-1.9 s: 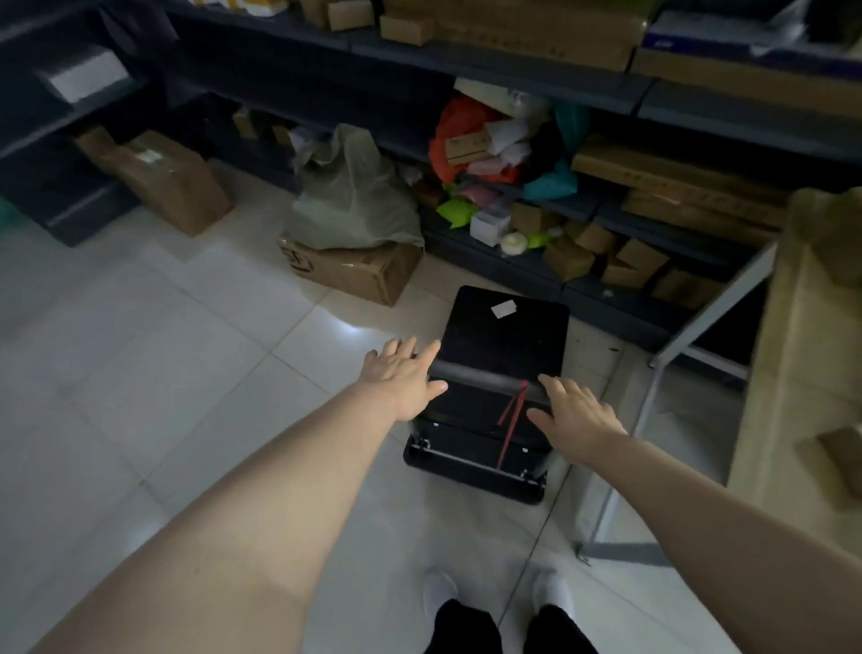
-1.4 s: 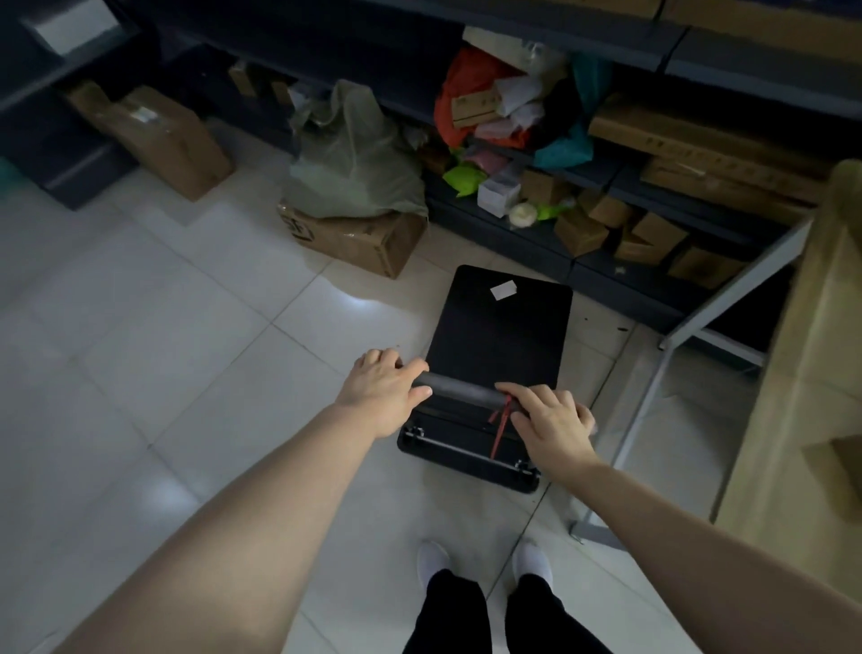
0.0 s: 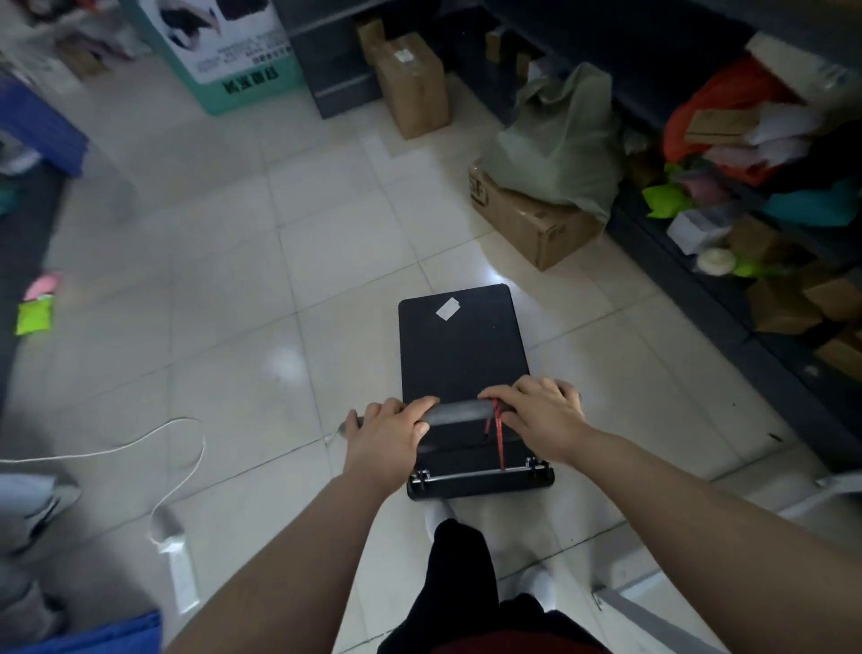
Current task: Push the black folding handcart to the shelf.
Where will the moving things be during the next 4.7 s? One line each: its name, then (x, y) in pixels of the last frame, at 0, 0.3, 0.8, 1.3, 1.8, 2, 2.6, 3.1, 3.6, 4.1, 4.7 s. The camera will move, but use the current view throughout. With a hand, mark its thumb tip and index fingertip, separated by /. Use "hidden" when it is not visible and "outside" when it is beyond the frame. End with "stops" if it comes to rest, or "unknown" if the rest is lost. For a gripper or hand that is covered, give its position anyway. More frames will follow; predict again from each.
black folding handcart: (467, 387) (424, 373) (395, 328) (387, 283) (380, 244) (372, 230) (337, 184) (317, 149) (296, 128) (273, 105) (256, 84)
left hand: (416, 417)/(431, 394) (359, 389)/(373, 368) (326, 312)/(338, 298) (337, 243)/(344, 233) (339, 186)/(344, 180) (330, 167)/(334, 160) (294, 110)/(299, 105) (274, 73)/(278, 70) (255, 52)/(258, 48) (226, 31)/(230, 29) (204, 12)/(209, 12)
right hand: (503, 405)/(481, 389) (434, 370)/(417, 359) (396, 298)/(380, 290) (395, 227)/(380, 223) (383, 166)/(374, 164) (373, 147)/(364, 146) (332, 94)/(325, 94) (307, 60)/(301, 62) (283, 36)/(278, 38) (252, 17)/(249, 19) outside/(224, 0)

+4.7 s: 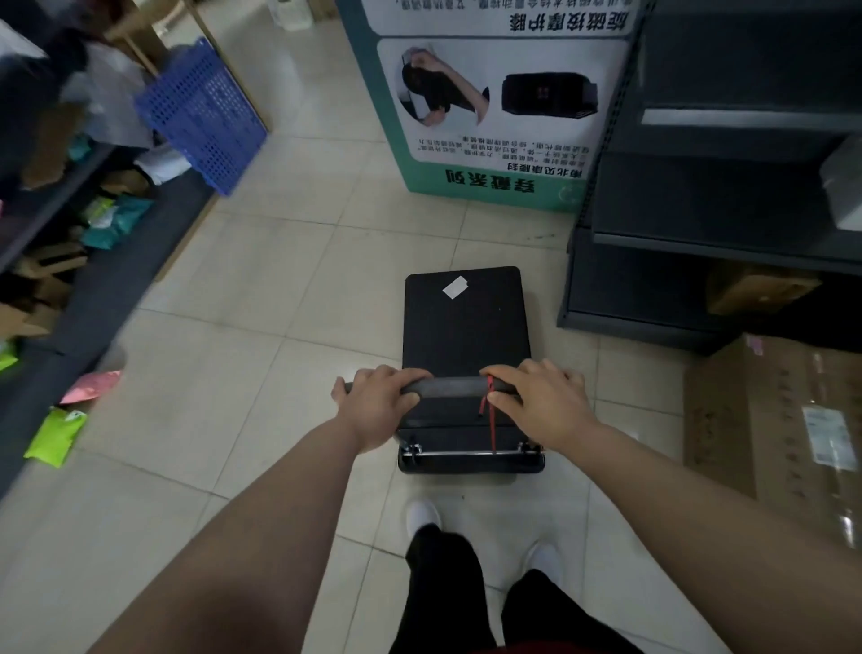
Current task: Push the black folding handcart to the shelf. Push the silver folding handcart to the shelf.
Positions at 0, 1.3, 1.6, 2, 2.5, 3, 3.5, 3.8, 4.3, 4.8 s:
black folding handcart: (467, 369) (488, 264) (482, 271) (482, 271) hidden hidden hidden hidden hidden hidden
left hand: (410, 388)/(428, 373) (434, 210)/(442, 193) (364, 234)/(344, 217) (261, 410)/(228, 400) outside outside unknown
right hand: (492, 388)/(485, 366) (476, 204)/(486, 193) (407, 217)/(403, 193) (315, 361)/(290, 342) outside outside unknown

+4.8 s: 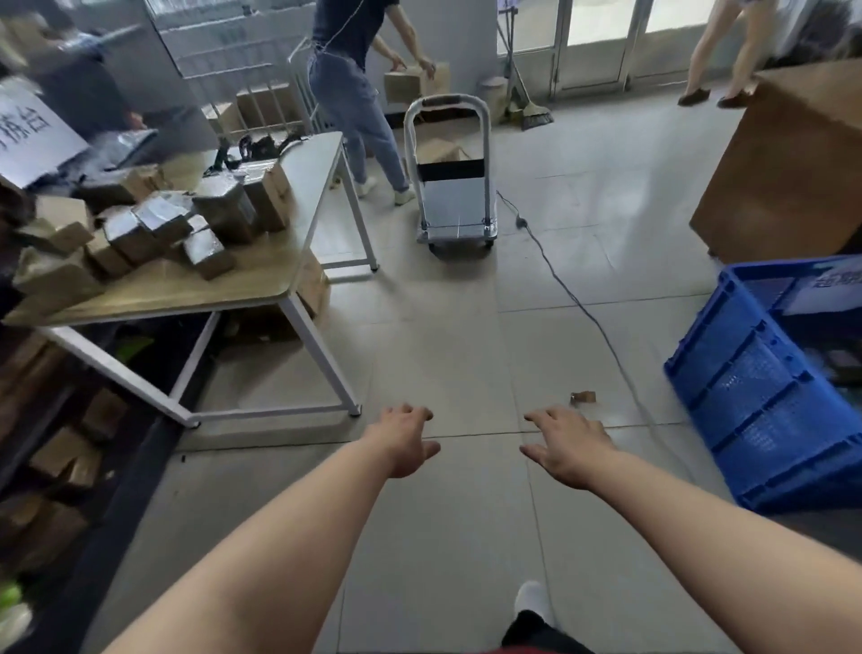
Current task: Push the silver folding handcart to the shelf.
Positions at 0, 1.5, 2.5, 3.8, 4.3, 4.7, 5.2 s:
silver folding handcart: (455, 193) (455, 193) (455, 182) (458, 213) (457, 229) (459, 251) (459, 279)
left hand: (438, 438)/(428, 409) (419, 91)/(414, 83) (431, 100)/(432, 103) (438, 143)/(440, 142) (428, 160)/(430, 159) (420, 172)/(425, 171) (429, 210)/(432, 208)
right hand: (521, 439)/(528, 411) (453, 86)/(460, 81) (452, 92)/(457, 95) (464, 135)/(466, 136) (455, 154)/(458, 156) (450, 169)/(454, 171) (463, 204)/(466, 202)

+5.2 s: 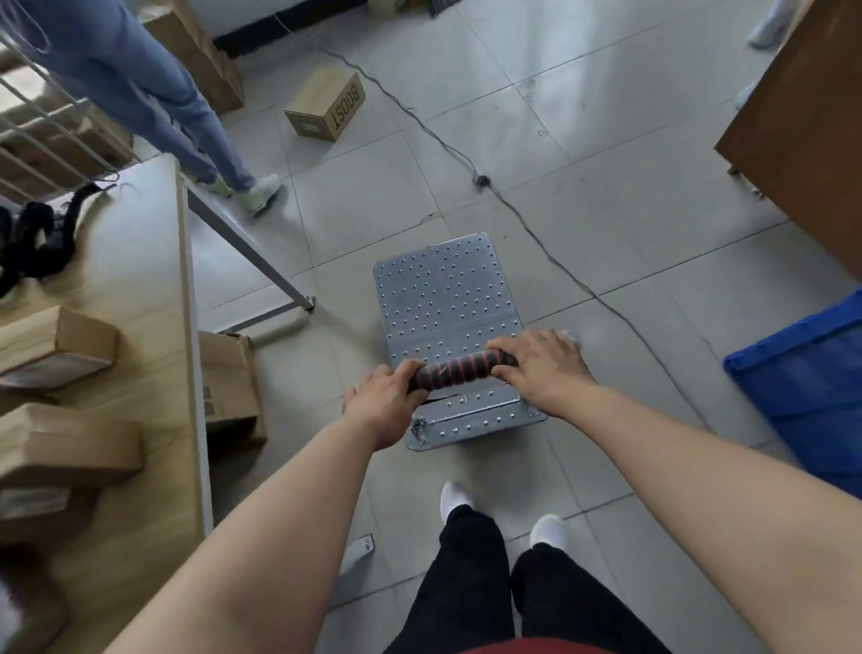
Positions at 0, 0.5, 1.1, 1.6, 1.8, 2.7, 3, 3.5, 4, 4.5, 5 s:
silver folding handcart: (451, 344) (473, 484) outside outside outside outside outside outside outside outside outside
left hand: (424, 388)/(422, 367) (485, 544)/(485, 512) outside outside outside outside outside outside outside outside outside
right hand: (490, 366)/(489, 346) (570, 527)/(566, 491) outside outside outside outside outside outside outside outside outside

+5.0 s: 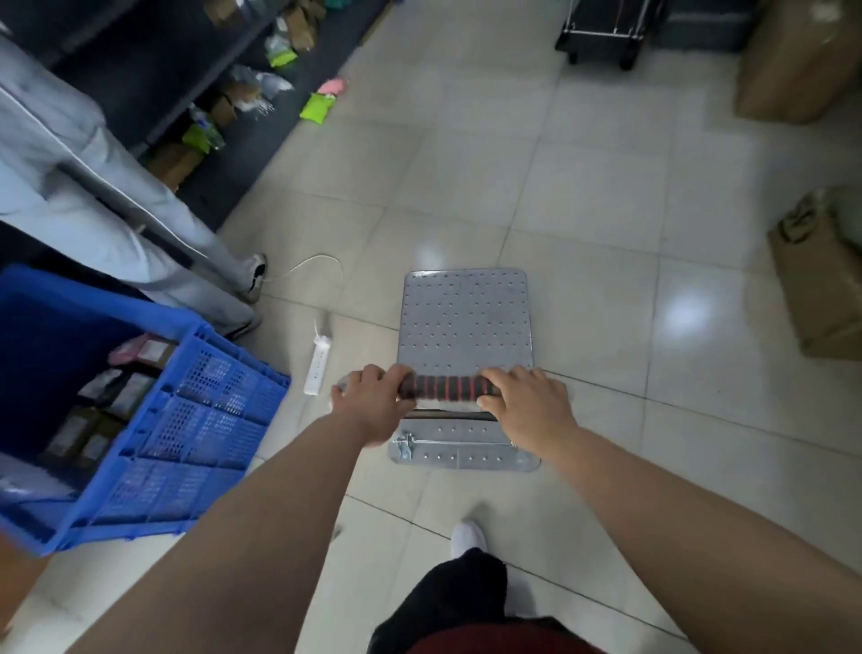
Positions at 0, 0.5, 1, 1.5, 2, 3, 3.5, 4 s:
silver folding handcart: (465, 367) (449, 368) (394, 295) (425, 213) (465, 140) (499, 12) outside outside
left hand: (413, 398)/(411, 375) (407, 378)/(407, 359) (374, 291)/(380, 277) (398, 207)/(402, 196) (441, 133)/(442, 127) (473, 12)/(473, 8) outside outside
right hand: (481, 393)/(480, 373) (480, 378)/(482, 357) (439, 295)/(441, 281) (450, 210)/(453, 199) (492, 133)/(493, 126) (514, 0)/(516, 2) outside outside

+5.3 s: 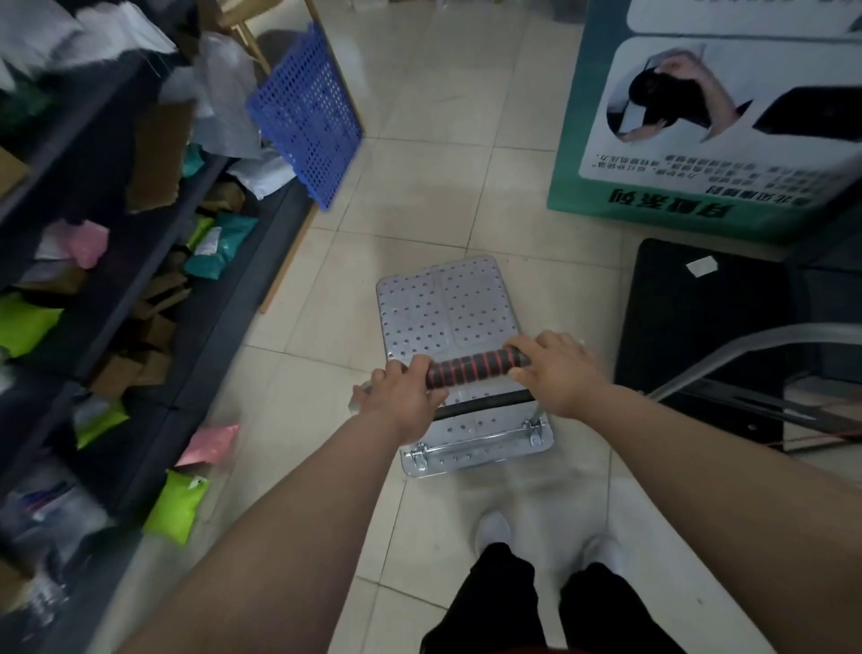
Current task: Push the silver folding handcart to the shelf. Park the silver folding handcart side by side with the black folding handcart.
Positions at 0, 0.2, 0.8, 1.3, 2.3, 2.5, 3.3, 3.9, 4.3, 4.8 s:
black folding handcart: (707, 348) (707, 348) (707, 348) (707, 348) (738, 355) (751, 351) (782, 311) (795, 287) (801, 304) (801, 304)
silver folding handcart: (458, 364) (454, 347) (453, 342) (450, 326) stops
left hand: (444, 385)/(426, 369) (438, 382)/(422, 366) (452, 349)/(442, 313) (726, 347)/(726, 309) outside outside outside outside outside (617, 352)/(585, 302)
right hand: (512, 364)/(508, 346) (508, 362)/(505, 341) (502, 336)/(512, 284) (823, 376)/(849, 338) outside outside outside outside outside (766, 341)/(739, 297)

